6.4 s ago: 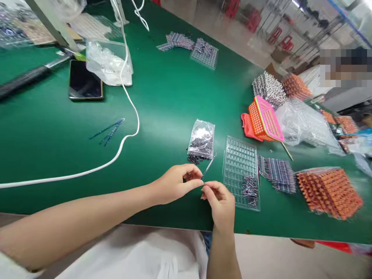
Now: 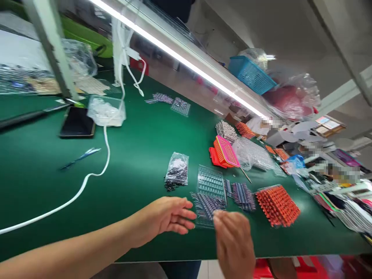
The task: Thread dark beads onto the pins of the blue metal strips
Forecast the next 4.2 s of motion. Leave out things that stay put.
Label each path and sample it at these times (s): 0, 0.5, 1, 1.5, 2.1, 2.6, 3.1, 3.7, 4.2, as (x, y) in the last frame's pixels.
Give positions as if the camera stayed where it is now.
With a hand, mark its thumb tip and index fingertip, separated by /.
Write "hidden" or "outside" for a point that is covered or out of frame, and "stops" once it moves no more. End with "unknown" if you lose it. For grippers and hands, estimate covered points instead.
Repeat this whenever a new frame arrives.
blue metal strip with pins: (205, 205) (166, 207) (172, 208) (170, 209) (169, 210) (168, 203) (172, 196) (171, 196) (171, 190)
blue metal strip with pins: (215, 206) (178, 209) (178, 213) (177, 216) (177, 217) (177, 208) (181, 201) (179, 201) (179, 194)
left hand: (189, 201)/(192, 210) (174, 203)/(169, 201) (183, 194)/(182, 195) (179, 196)/(177, 200) (177, 198)/(176, 201) (176, 190)/(175, 194) (178, 196)/(175, 196) (177, 196)/(175, 200) (176, 189)/(173, 192)
right hand: (219, 224)/(213, 218) (191, 216)/(198, 199) (189, 196)/(183, 202) (185, 198)/(180, 204) (184, 197)/(179, 204) (186, 199)/(179, 197) (184, 198)/(182, 198) (183, 198)/(179, 198) (184, 198)/(179, 196)

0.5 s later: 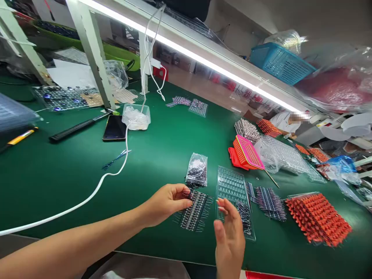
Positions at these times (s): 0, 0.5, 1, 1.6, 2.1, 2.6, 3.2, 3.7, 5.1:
blue metal strip with pins: (191, 209) (194, 210) (192, 213) (191, 214) (191, 206) (194, 199) (193, 199) (193, 192) (197, 190)
blue metal strip with pins: (201, 212) (201, 214) (199, 217) (199, 218) (199, 209) (202, 202) (201, 203) (201, 196) (205, 192)
left hand: (196, 205)/(192, 202) (205, 196)/(204, 197) (200, 198)/(198, 201) (199, 199)/(198, 202) (198, 191)/(196, 194) (199, 197)/(196, 197) (198, 197)/(196, 200) (198, 190)/(195, 193) (200, 198)/(198, 202)
right hand: (214, 220)/(220, 203) (210, 198)/(205, 204) (206, 199)/(201, 205) (205, 199)/(200, 204) (208, 201)/(200, 197) (205, 200)/(203, 199) (204, 199)/(200, 199) (205, 200)/(200, 197) (204, 199)/(202, 203)

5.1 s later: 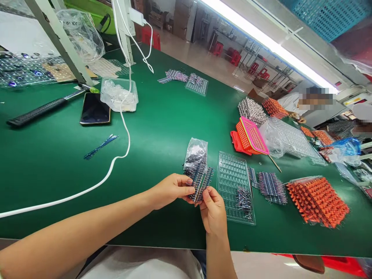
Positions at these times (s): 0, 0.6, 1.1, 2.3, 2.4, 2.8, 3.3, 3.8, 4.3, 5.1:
blue metal strip with pins: (196, 181) (173, 148) (167, 155) stops
blue metal strip with pins: (205, 183) (205, 180) (203, 180) (200, 187) (198, 184) (197, 184) (197, 181) (193, 184) (199, 195) (202, 205)
left hand: (200, 191)/(198, 193) (175, 157)/(172, 155) (165, 160)/(164, 155) (192, 182)/(191, 180) (192, 177)/(189, 175) (192, 175)/(190, 173) (194, 176)/(192, 168) (193, 174)/(187, 169) (196, 197)/(195, 196) (196, 204)/(200, 207)
right hand: (204, 190)/(201, 193) (205, 190)/(201, 193) (205, 189)/(201, 191) (213, 189)/(198, 192) (216, 188)/(203, 187) (215, 192)/(207, 189) (206, 192)/(205, 191) (199, 201)/(198, 198) (204, 198)/(206, 195) (205, 208)/(206, 210)

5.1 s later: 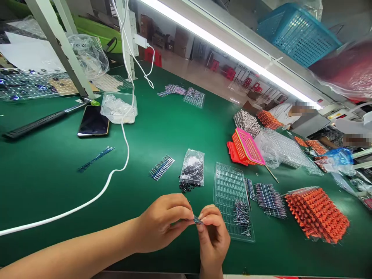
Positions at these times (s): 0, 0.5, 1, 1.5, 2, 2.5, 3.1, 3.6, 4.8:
blue metal strip with pins: (197, 221) (184, 226) (178, 205) (169, 197) (168, 192) (167, 192) (169, 195) (170, 197) (186, 215)
left hand: (191, 220)/(195, 223) (196, 210)/(194, 211) (188, 184)/(183, 188) (182, 175)/(176, 181) (180, 172)/(175, 177) (180, 171)/(176, 176) (183, 176)/(179, 181) (183, 178)/(179, 181) (195, 203)/(192, 207)
right hand: (200, 224)/(202, 226) (197, 211)/(197, 211) (218, 218)/(217, 214) (186, 208)/(180, 203) (195, 225)/(184, 216) (198, 218)/(182, 200) (202, 223)/(191, 208) (180, 217)/(178, 213) (201, 207)/(198, 208)

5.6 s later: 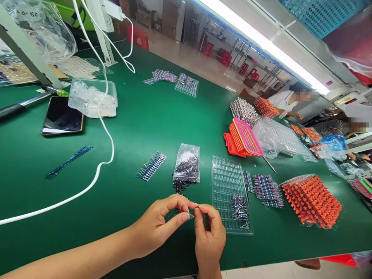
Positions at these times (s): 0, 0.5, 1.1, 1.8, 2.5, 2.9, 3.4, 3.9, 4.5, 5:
blue metal strip with pins: (177, 215) (185, 221) (183, 220) (182, 220) (184, 219) (175, 223) (177, 224) (181, 226) (179, 220) (179, 217)
left hand: (189, 213)/(187, 219) (189, 215)/(187, 220) (189, 211)/(186, 214) (189, 212)/(187, 215) (190, 210)/(186, 213) (189, 202)/(182, 210) (189, 202)/(181, 211) (192, 217)/(185, 220) (190, 210)/(184, 215) (190, 208)/(185, 212)

